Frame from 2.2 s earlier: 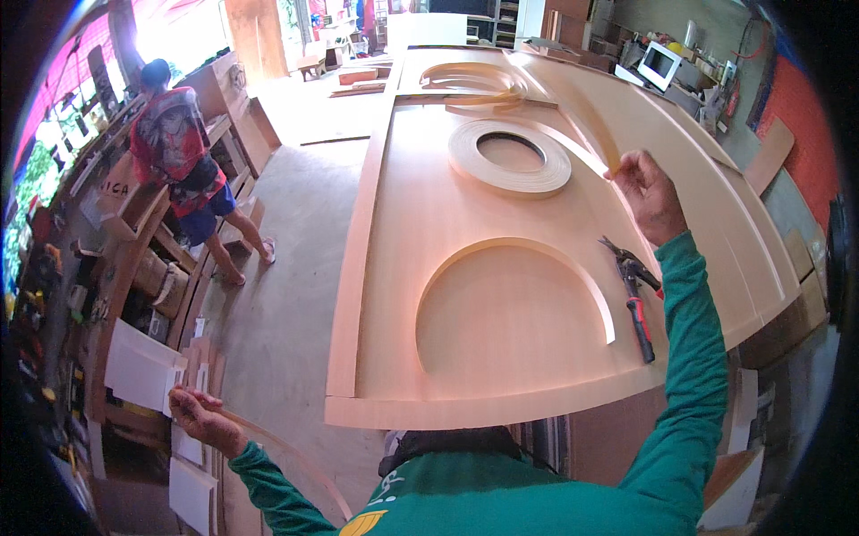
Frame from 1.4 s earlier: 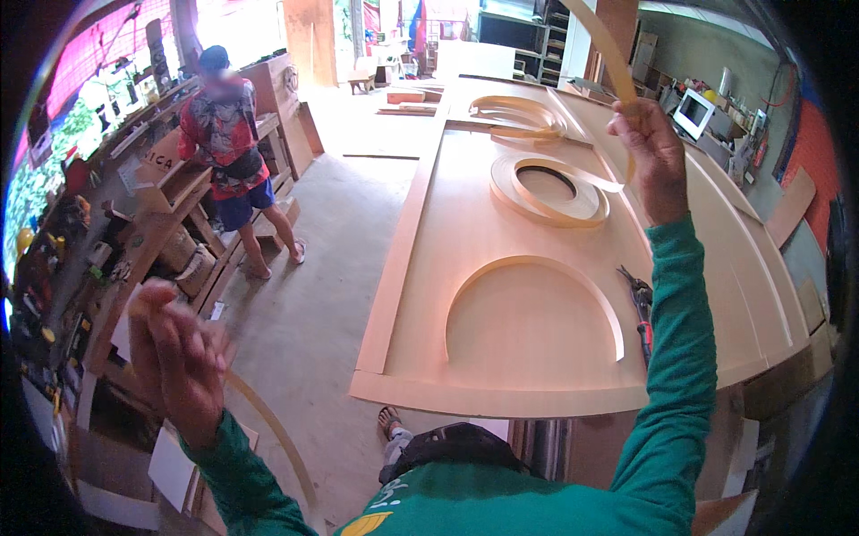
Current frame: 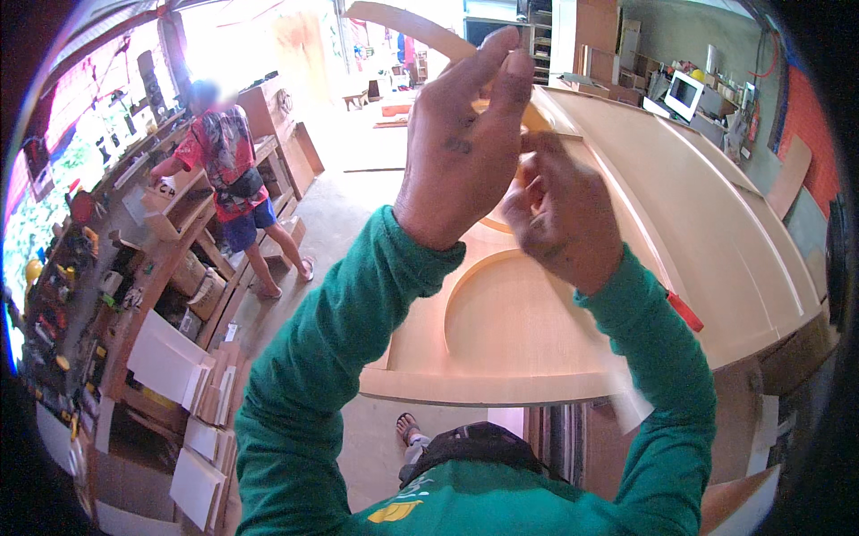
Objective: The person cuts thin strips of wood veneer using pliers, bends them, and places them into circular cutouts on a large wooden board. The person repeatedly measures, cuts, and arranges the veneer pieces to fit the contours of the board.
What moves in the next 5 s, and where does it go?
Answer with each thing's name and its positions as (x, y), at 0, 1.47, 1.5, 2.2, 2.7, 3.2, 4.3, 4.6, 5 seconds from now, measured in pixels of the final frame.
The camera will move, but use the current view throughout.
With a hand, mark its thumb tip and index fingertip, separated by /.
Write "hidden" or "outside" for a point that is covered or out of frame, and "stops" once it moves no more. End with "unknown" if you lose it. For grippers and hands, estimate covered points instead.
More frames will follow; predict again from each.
thin curved veneer strip: (429, 33) (253, 335) (243, 338) (203, 367) (283, 436) (325, 426) (332, 432) (336, 433) (339, 435)
thin curved veneer strip: (534, 121) (545, 101) (514, 102) (176, 340) (312, 427) (336, 432) (336, 428) (341, 429) (344, 431)
left hand: (518, 70)/(508, 38) (135, 69)/(150, 40) (121, 97)/(136, 61) (206, 383)/(203, 346) (233, 415)/(241, 395) (258, 450)/(255, 426) (265, 453)/(249, 427) stops
right hand: (517, 188)/(522, 147) (569, 162)/(545, 117) (540, 162)/(513, 117) (197, 368)/(191, 354) (255, 447)/(260, 416) (292, 460)/(306, 424) (305, 469)/(313, 443) (302, 468)/(310, 443) (306, 472)/(308, 448)

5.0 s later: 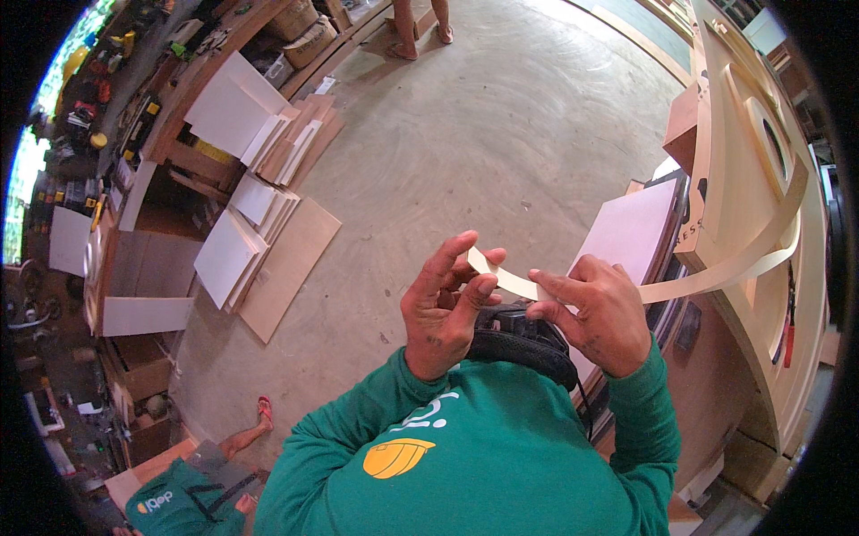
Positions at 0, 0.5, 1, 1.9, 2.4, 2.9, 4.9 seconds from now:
red and black cutting pliers: (788, 322) (788, 322) (788, 322) (788, 322) (788, 322) (788, 322) (801, 394)
thin curved veneer strip: (644, 293) (648, 290) (571, 272) (610, 288) (568, 333) (398, 255) (394, 348)
thin curved veneer strip: (658, 293) (661, 291) (577, 273) (616, 290) (575, 332) (421, 204) hidden
left hand: (489, 281)/(466, 230) (479, 270)/(463, 227) (398, 230)/(383, 191) (358, 229)/(357, 204) (468, 228)/(443, 166) (668, 310)/(665, 299) (714, 277)/(700, 295)
right hand: (533, 317)/(539, 279) (539, 309)/(535, 268) (642, 292)/(643, 270) (753, 328)/(760, 318) (701, 297)/(708, 285) (668, 294)/(676, 283) unknown

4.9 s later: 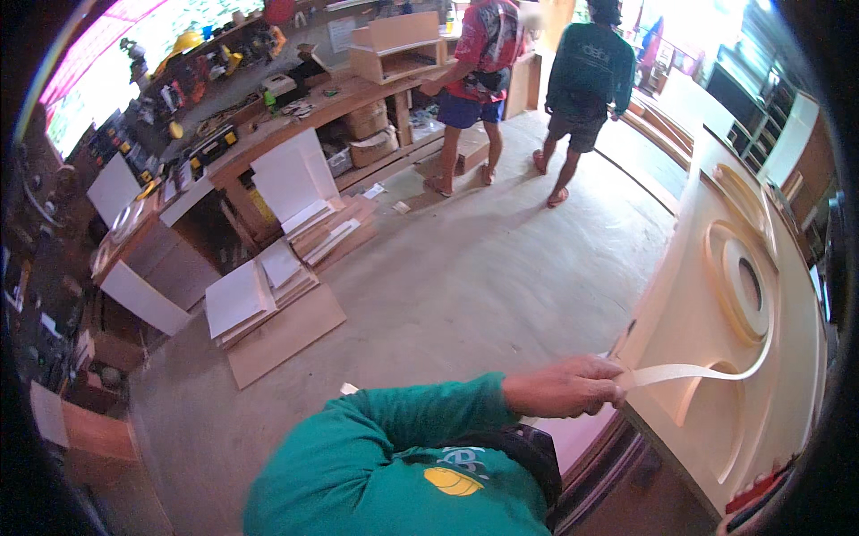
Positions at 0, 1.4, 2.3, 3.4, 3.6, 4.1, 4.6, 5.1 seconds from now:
red and black cutting pliers: hidden (677, 515) (588, 459) (564, 456) (565, 451) (568, 445) (568, 441) (574, 438)
thin curved veneer strip: (352, 390) (391, 352) (413, 352) (446, 355) stops
thin curved veneer strip: hidden (408, 356) (407, 352) (436, 355) stops
left hand: (623, 392)/(614, 409) (594, 387)/(591, 383) (576, 389)/(564, 397) (572, 395)/(556, 397) (573, 401)/(556, 402) (572, 403)/(560, 400) (573, 398)/(560, 397) (575, 398)/(567, 392)

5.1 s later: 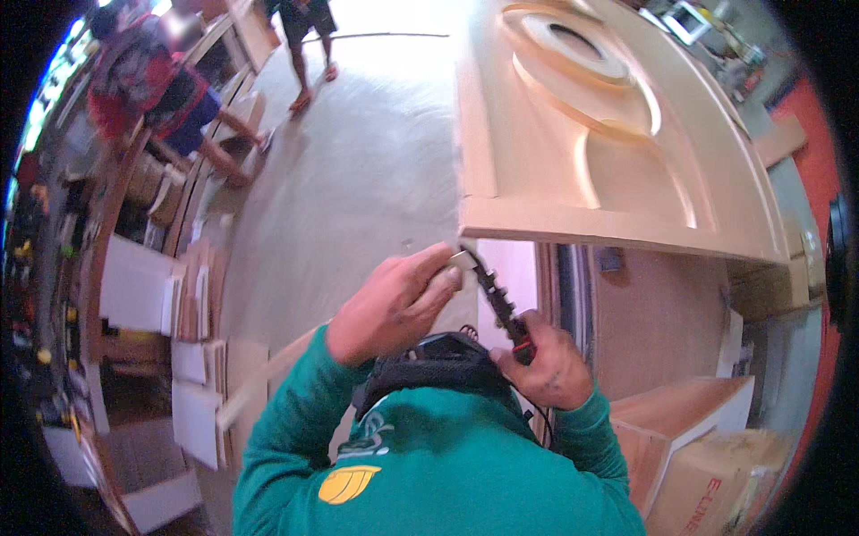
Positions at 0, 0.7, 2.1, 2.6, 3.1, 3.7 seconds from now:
red and black cutting pliers: (499, 303) (718, 296) (750, 257) (720, 182) (710, 179) (709, 185)
thin curved veneer strip: (302, 346) (429, 80) (644, 112) (411, 108) (359, 258) (323, 301)
thin curved veneer strip: (309, 342) (446, 84) (612, 115) stops
left hand: (455, 277)/(445, 275) (675, 118)/(678, 115) (745, 89)/(757, 98) unknown
right hand: (496, 351)/(518, 337) (701, 326)/(703, 276) (739, 263)/(752, 245) (711, 192)/(722, 184) (703, 188)/(718, 194) (702, 195)/(720, 196)

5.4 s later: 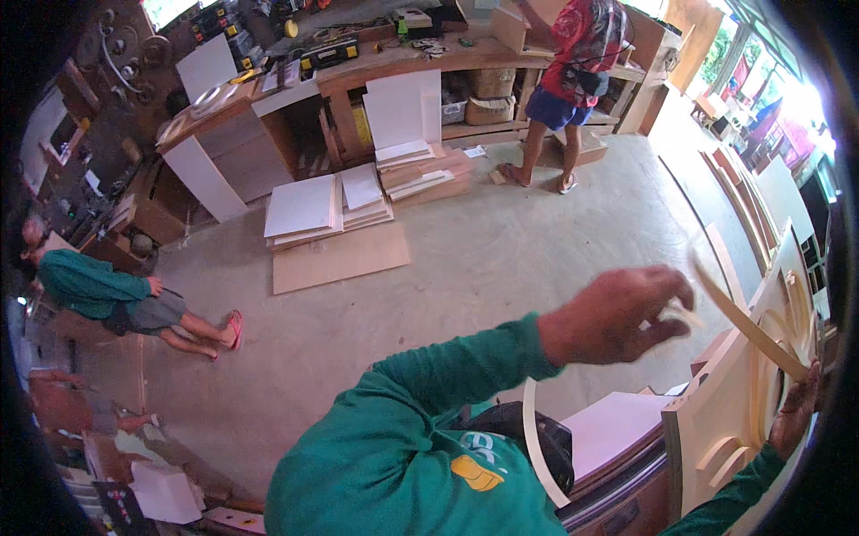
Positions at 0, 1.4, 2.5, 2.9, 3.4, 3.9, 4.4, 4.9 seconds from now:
thin curved veneer strip: (530, 409) (694, 424) (681, 365) (700, 399) (713, 409) (713, 400) (711, 411) (715, 392)
left hand: (681, 326)/(685, 286) (807, 366)/(785, 390) (737, 279)/(743, 246) (752, 306)/(758, 301) (757, 322)/(758, 339) (757, 326)/(753, 343) (743, 324)/(744, 342) (752, 335)/(747, 289)

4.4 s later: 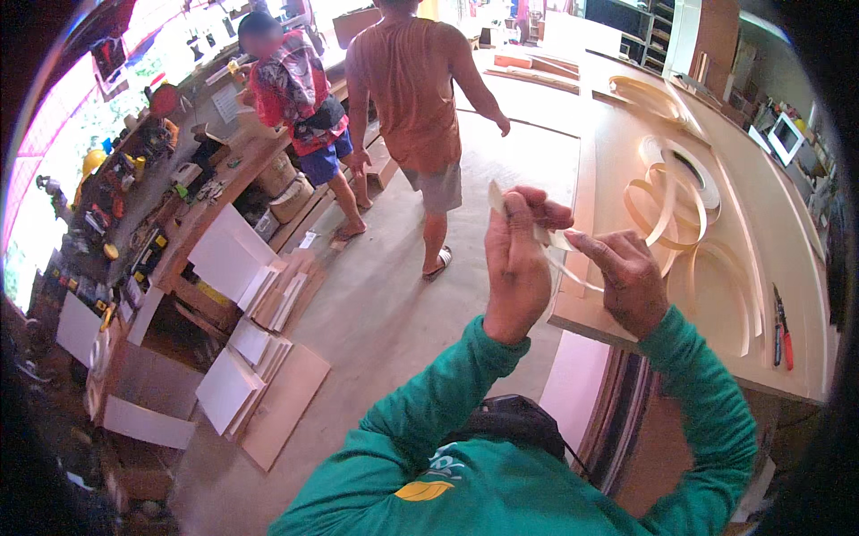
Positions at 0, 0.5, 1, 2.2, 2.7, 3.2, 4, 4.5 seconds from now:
thin curved veneer strip: (577, 277) (564, 260) (580, 272) (503, 238) (486, 238) (445, 328) (502, 331) (379, 325)
left hand: (506, 192)/(539, 197) (525, 189)/(493, 159) (524, 206)/(497, 173) (216, 200)/(198, 165) (221, 191)/(213, 168) (340, 172)/(310, 153) (600, 282)/(593, 307) (536, 176)/(536, 174)
right hand: (599, 265)/(574, 233) (587, 288)/(582, 272) (585, 287)/(588, 280) (617, 263)/(615, 250) (635, 259)/(632, 245) (594, 282)/(597, 276) (602, 277)/(603, 259) (673, 266)/(672, 261)

